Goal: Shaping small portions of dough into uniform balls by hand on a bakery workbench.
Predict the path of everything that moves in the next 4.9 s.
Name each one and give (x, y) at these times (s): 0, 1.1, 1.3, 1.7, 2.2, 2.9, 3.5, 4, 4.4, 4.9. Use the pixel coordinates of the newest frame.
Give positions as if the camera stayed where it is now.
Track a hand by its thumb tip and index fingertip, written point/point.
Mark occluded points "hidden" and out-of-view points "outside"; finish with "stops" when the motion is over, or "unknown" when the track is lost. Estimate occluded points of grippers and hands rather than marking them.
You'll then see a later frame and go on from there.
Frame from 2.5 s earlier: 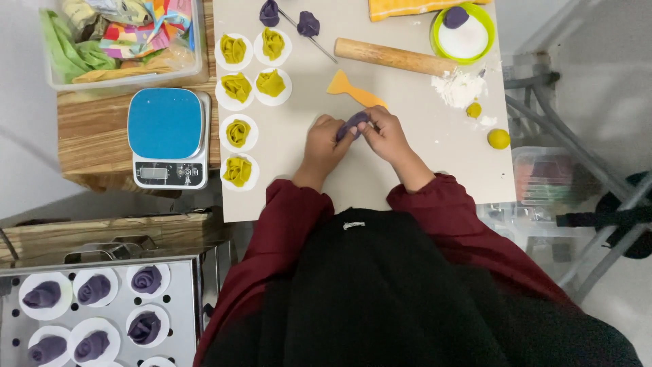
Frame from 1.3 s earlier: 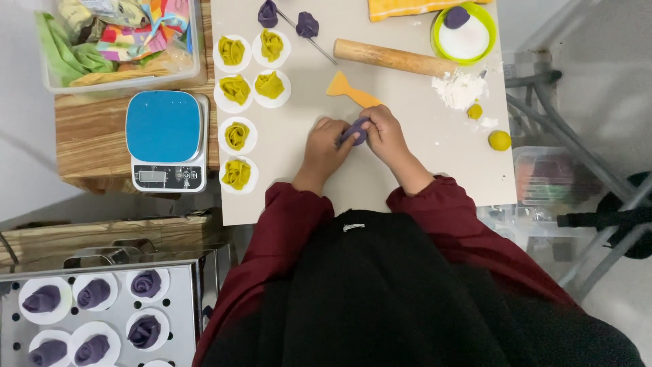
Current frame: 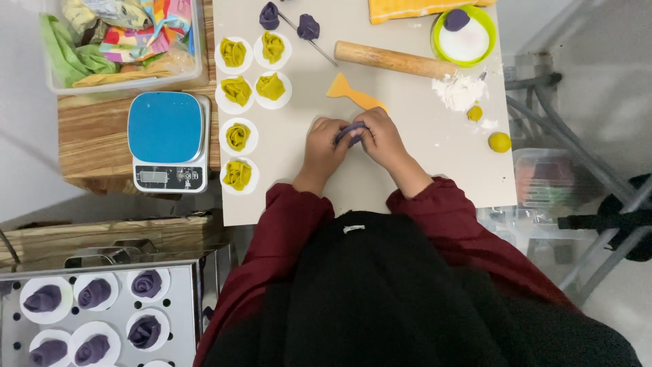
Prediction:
left hand: (355, 132)/(349, 126) (358, 137)/(346, 144) (355, 134)/(344, 147) (353, 132)/(342, 150) (355, 132)/(343, 151) (357, 133)/(347, 141) (353, 130)/(349, 131) (352, 129)/(347, 123) (350, 131)/(348, 127) (351, 132)/(349, 135)
right hand: (355, 126)/(353, 127) (366, 119)/(362, 116) (365, 119)/(362, 114) (360, 121)/(359, 111) (359, 123)/(356, 124) (357, 125)/(356, 126) (354, 127)/(355, 128) (360, 121)/(355, 122) (356, 123)/(351, 126) (355, 125)/(351, 122)

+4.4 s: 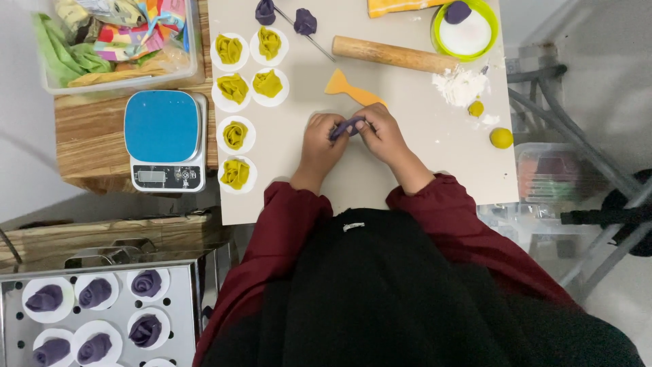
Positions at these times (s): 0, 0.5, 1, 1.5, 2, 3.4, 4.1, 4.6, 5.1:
purple dough disc: (345, 127) (352, 131) (356, 131) (357, 125) (359, 120) (360, 125) (353, 124) (357, 118) (358, 119)
left hand: (349, 128)/(347, 123) (350, 129)/(347, 132) (351, 128)/(347, 128) (352, 124)/(344, 125) (352, 126)/(340, 143) (354, 128)/(344, 139) (348, 121)/(345, 131) (346, 120)/(340, 128) (347, 122)/(342, 134)
right hand: (354, 120)/(350, 123) (353, 122)/(349, 119) (356, 120)/(354, 120) (363, 113)/(360, 114) (364, 112)/(361, 112) (367, 112)/(362, 113) (359, 118)/(357, 119) (368, 108)/(362, 115) (369, 108)/(362, 116)

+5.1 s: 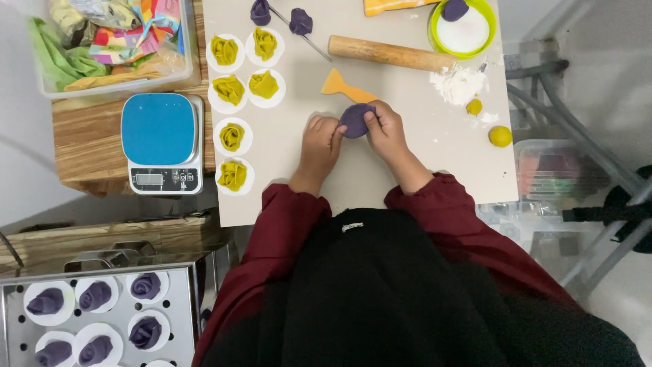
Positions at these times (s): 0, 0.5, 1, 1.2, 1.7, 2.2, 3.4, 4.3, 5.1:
right hand: (366, 108)/(359, 117) (359, 120)/(360, 107) (362, 115)/(359, 100) (361, 115)/(359, 99) (361, 114)/(359, 111) (361, 113)/(359, 116) (362, 113)/(353, 115) (364, 111)/(360, 121) (364, 111)/(361, 123)

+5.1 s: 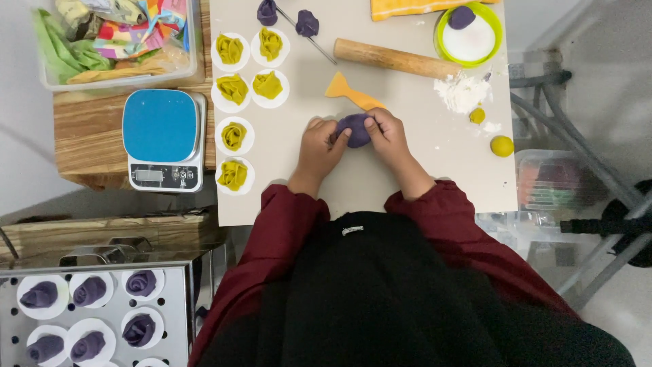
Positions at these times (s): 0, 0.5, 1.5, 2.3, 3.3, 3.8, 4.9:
left hand: (349, 127)/(336, 143) (348, 128)/(336, 143) (349, 129)/(337, 143) (349, 126)/(344, 138) (347, 125)/(343, 132) (346, 124)/(342, 132) (343, 124)/(343, 126)
right hand: (367, 115)/(363, 126) (368, 115)/(364, 125) (368, 115)/(363, 125) (365, 119)/(357, 120) (360, 121)/(357, 121) (359, 119)/(357, 121) (359, 119)/(354, 115)

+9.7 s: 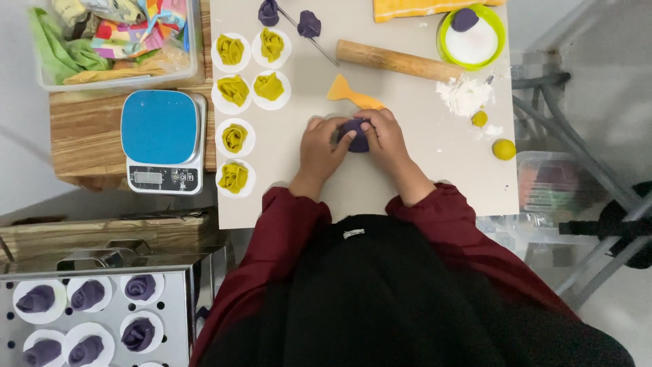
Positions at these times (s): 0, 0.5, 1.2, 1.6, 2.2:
right hand: (364, 120)/(355, 112) (365, 118)/(359, 122) (358, 122)/(355, 121) (355, 123)/(353, 124) (354, 126)/(353, 127)

